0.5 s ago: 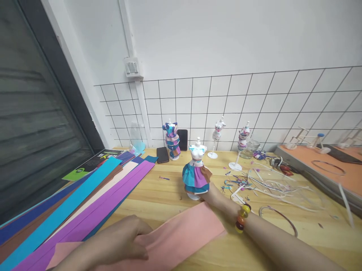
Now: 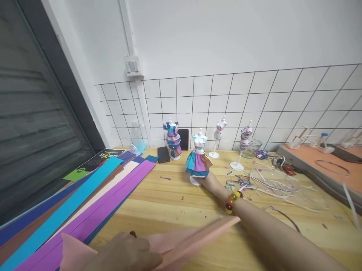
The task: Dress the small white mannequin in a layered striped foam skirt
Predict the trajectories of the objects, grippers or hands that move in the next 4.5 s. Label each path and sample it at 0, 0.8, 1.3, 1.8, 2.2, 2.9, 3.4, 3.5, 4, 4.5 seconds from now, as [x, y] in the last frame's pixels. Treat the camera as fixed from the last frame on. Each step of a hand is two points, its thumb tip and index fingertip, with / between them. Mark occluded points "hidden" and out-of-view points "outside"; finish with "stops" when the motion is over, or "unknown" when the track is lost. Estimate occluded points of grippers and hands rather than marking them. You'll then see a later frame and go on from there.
pink foam sheet: [162, 246] [164, 247] [172, 236] [175, 238] [181, 238] [183, 236] [182, 233] [182, 234] [182, 232] [179, 235]

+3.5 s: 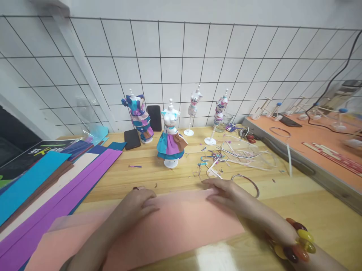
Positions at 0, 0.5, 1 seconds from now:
left hand: [158, 205]/[155, 202] [156, 197]/[152, 208] [155, 220]/[155, 205]
right hand: [210, 196]/[202, 185] [210, 188]/[206, 191] [216, 204]/[202, 193]

